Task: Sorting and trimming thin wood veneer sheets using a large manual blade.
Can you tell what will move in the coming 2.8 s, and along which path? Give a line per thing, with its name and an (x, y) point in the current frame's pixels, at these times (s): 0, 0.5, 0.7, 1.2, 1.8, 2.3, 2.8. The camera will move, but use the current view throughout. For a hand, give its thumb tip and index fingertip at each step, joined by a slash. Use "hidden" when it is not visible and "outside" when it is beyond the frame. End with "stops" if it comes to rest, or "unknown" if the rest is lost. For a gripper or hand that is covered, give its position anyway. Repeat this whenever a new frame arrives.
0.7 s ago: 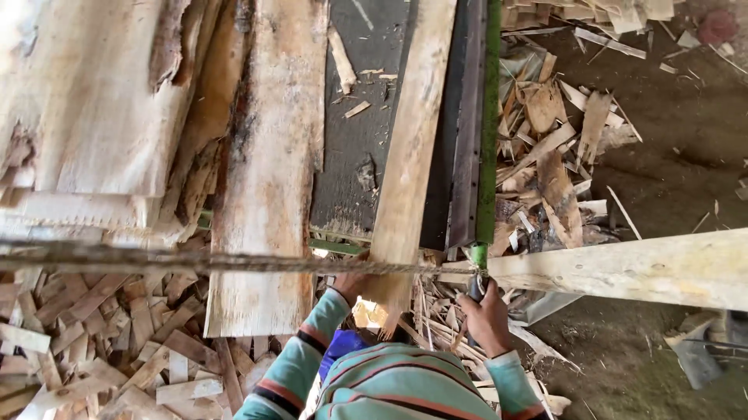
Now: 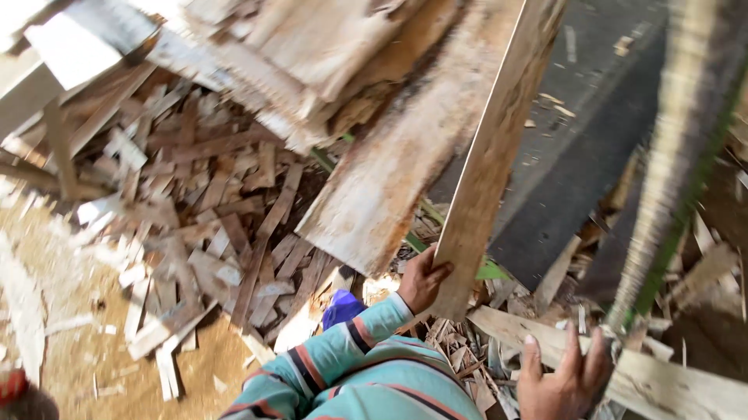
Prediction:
narrow trimmed veneer strip: (497, 146) (317, 81) (226, 56) hidden hidden hidden hidden
wide veneer sheet with dark ragged edge: (409, 140) (409, 140) (409, 140) (409, 140) (425, 129) (446, 117) (420, 115)
large cutter blade with green lever handle: (654, 216) hidden hidden hidden (580, 185) (580, 185) hidden
left hand: (450, 267)/(451, 245) (334, 223)/(320, 191) (260, 191)/(246, 161) (306, 217)/(300, 208) (336, 231)/(338, 228) (347, 220)/(343, 203) (329, 209)/(337, 191)
right hand: (525, 338)/(576, 320) (376, 246)/(383, 223) (320, 181)/(323, 164) (222, 150)/(220, 124) (394, 240)/(424, 234) (414, 212)/(446, 206) (358, 155)/(380, 136)

